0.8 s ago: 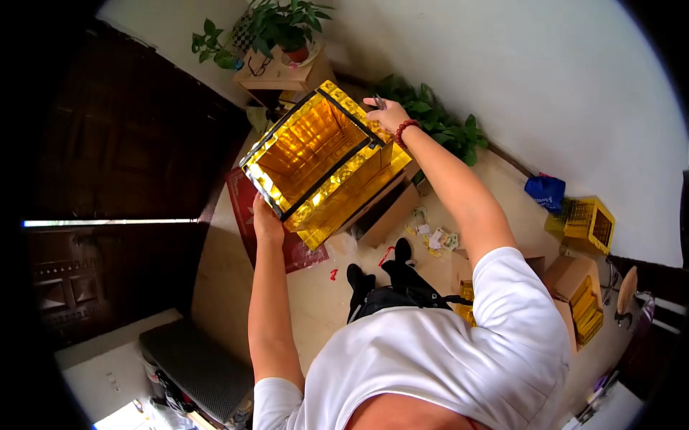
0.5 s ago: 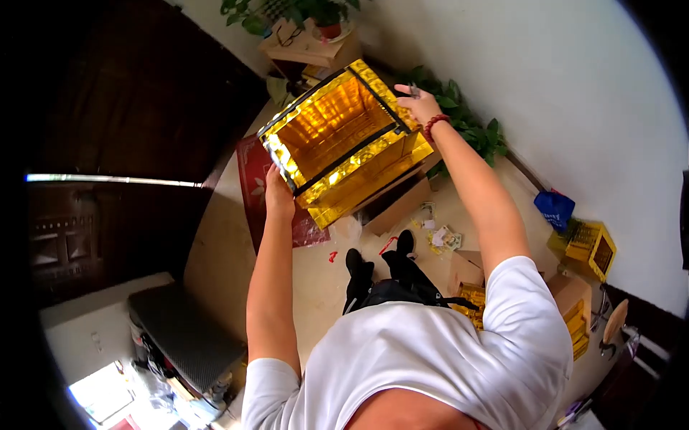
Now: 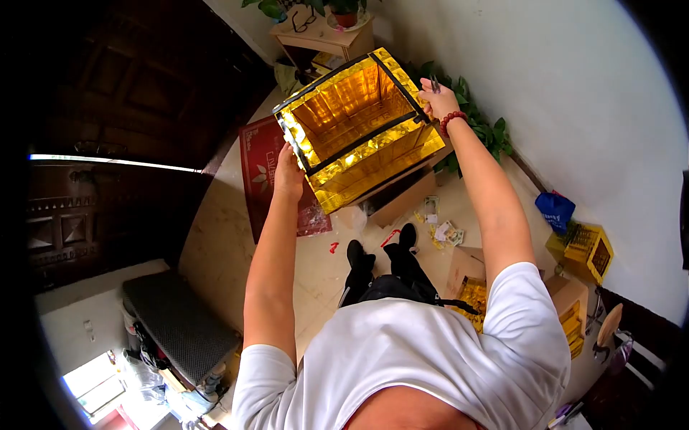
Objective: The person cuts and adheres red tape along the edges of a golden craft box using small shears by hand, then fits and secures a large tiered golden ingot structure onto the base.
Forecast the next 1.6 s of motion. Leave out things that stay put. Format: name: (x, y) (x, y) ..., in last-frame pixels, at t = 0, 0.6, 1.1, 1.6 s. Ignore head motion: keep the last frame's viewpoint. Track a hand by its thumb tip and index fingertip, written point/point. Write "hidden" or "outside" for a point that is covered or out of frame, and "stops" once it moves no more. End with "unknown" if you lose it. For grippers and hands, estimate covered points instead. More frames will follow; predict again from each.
small shears: (434, 84) (511, 237) (447, 326) (430, 352)
left hand: (289, 148)/(295, 139) (302, 211)/(303, 205) (328, 222)/(312, 201) (333, 210)/(326, 200)
right hand: (421, 90)/(422, 81) (500, 231)/(495, 222) (437, 320)/(436, 313) (423, 346)/(422, 341)

